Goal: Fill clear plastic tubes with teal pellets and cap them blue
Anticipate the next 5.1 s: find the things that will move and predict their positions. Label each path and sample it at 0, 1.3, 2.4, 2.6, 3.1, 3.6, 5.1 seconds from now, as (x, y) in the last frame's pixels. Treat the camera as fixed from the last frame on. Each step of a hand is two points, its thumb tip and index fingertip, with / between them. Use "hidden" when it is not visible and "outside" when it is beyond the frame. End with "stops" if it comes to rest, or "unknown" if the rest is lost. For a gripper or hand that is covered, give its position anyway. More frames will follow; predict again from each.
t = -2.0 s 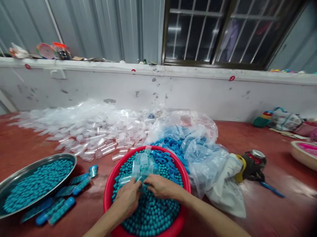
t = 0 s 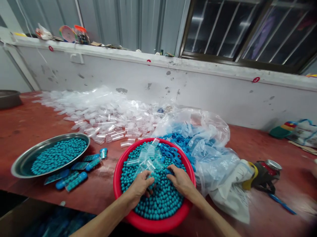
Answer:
clear plastic tube: (150, 182) (151, 182) (152, 182) (154, 183) (155, 185) (152, 188) (112, 168)
blue tube cap: (169, 172) (156, 173) (155, 173) (157, 176) (155, 176) (151, 178) (109, 168)
left hand: (157, 177)/(155, 178) (158, 175)/(156, 177) (156, 175)/(156, 169) (160, 178)/(159, 174) (161, 180)/(161, 172) (156, 182)/(157, 176) (171, 179)/(170, 176)
right hand: (167, 176)/(164, 172) (158, 175)/(154, 172) (161, 179)/(157, 170) (162, 176)/(158, 170) (150, 198)/(155, 170) (146, 203)/(150, 172) (174, 168)/(170, 162)

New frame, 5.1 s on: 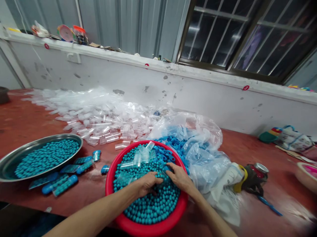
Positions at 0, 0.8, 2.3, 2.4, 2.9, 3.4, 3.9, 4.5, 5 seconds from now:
clear plastic tube: (158, 180) (151, 184) (150, 187) (150, 188) (149, 190) (149, 192) (148, 193) (150, 191) (151, 194)
blue tube cap: hidden (166, 167) (154, 177) (153, 179) (153, 181) (152, 184) stops
left hand: (165, 182)/(164, 179) (154, 182)/(154, 181) (155, 182)/(155, 173) (155, 183)/(155, 173) (153, 182)/(153, 176) (154, 186)/(154, 180) (154, 186)/(154, 180) (153, 188)/(153, 176) (155, 186)/(157, 178)
right hand: (169, 171)/(165, 165) (165, 171)/(164, 171) (161, 180)/(154, 178) (161, 182)/(153, 180) (159, 184)/(156, 182) (157, 189)/(153, 192) (157, 190)/(153, 193) (158, 183)/(155, 170) (144, 207)/(149, 174)

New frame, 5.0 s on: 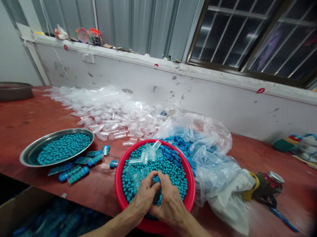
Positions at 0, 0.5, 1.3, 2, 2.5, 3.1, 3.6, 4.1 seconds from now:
clear plastic tube: (157, 191) (113, 167) (86, 182) stops
blue tube cap: (157, 180) (117, 162) (90, 186) stops
clear plastic tube: hidden hidden hidden (157, 178) (155, 178) (152, 183) stops
left hand: (162, 183)/(164, 176) (120, 164)/(122, 155) (155, 188)/(157, 182) (164, 178)/(164, 175) (160, 181)/(161, 174) (156, 180)/(157, 176) (157, 182)/(158, 181) (157, 177)/(157, 176)
right hand: (151, 202)/(156, 171) (158, 182)/(155, 171) (173, 177)/(168, 172) (169, 163)/(166, 160) (170, 175)/(167, 169) (173, 180)/(168, 172) (165, 176)/(161, 170) (170, 168)/(166, 160)

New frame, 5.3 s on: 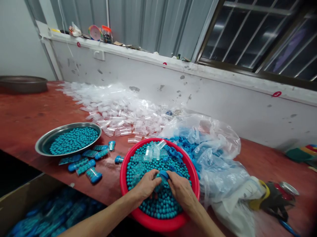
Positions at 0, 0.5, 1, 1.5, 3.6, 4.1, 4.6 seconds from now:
clear plastic tube: (158, 183) (157, 183) (160, 184) (161, 186) (106, 170) stops
blue tube cap: (163, 175) (161, 176) (163, 178) (161, 176) (106, 176) stops
clear plastic tube: hidden hidden hidden hidden (168, 171) (160, 175) (168, 174)
left hand: (163, 179)/(163, 177) (163, 178)/(163, 172) (165, 180)/(165, 176) (166, 178)/(167, 173) (175, 173)/(175, 172) (166, 179)/(165, 179) (174, 170)/(172, 173)
right hand: (169, 181)/(163, 176) (166, 180)/(159, 180) (170, 177)/(167, 166) (154, 196)/(160, 170) (182, 170)/(175, 159) (179, 173)/(176, 174) (178, 169)/(173, 167)

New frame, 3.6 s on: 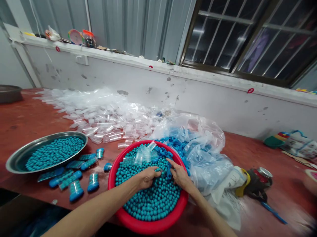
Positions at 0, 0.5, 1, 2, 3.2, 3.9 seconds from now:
clear plastic tube: (158, 172) (150, 178) (159, 175) (152, 181) (151, 182) (139, 173)
blue tube cap: hidden hidden (166, 167) (156, 172) (152, 173) (143, 169)
left hand: (164, 173)/(165, 172) (157, 181)/(156, 181) (164, 170)/(162, 174) (157, 177)/(157, 171) (154, 178)/(155, 167) (142, 170)/(144, 164)
right hand: (172, 169)/(165, 160) (170, 172)/(167, 174) (168, 169)/(163, 168) (161, 175)/(156, 171) (149, 196)/(151, 167) (144, 192)/(148, 165)

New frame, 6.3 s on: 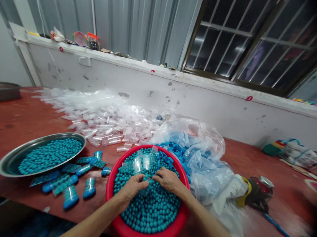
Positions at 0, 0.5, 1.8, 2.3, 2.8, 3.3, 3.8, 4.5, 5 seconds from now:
clear plastic tube: (146, 182) (147, 185) (146, 189) (148, 192) (147, 194) (148, 196) (147, 198) (102, 162) (102, 162)
blue tube cap: hidden hidden (152, 182) (152, 185) (150, 187) (149, 186) (148, 188) (121, 174) (105, 165)
clear plastic tube: (147, 162) (147, 162) (147, 162) (147, 162) (147, 162) (147, 162) (147, 162) (146, 161) (155, 175)
left hand: (152, 182)/(150, 182) (151, 184)/(150, 186) (154, 188)/(153, 177) (154, 193)/(154, 178) (153, 191)/(153, 185) (153, 191)/(154, 178) (154, 192)/(156, 187) (116, 170)/(120, 163) (151, 179)/(154, 181)
right hand: (154, 177)/(156, 179) (163, 177)/(155, 170) (156, 183)/(151, 182) (157, 187)/(150, 189) (157, 194)/(153, 193) (146, 215)/(151, 179) (139, 211)/(147, 182) (148, 164)/(145, 159) (158, 176)/(156, 178)

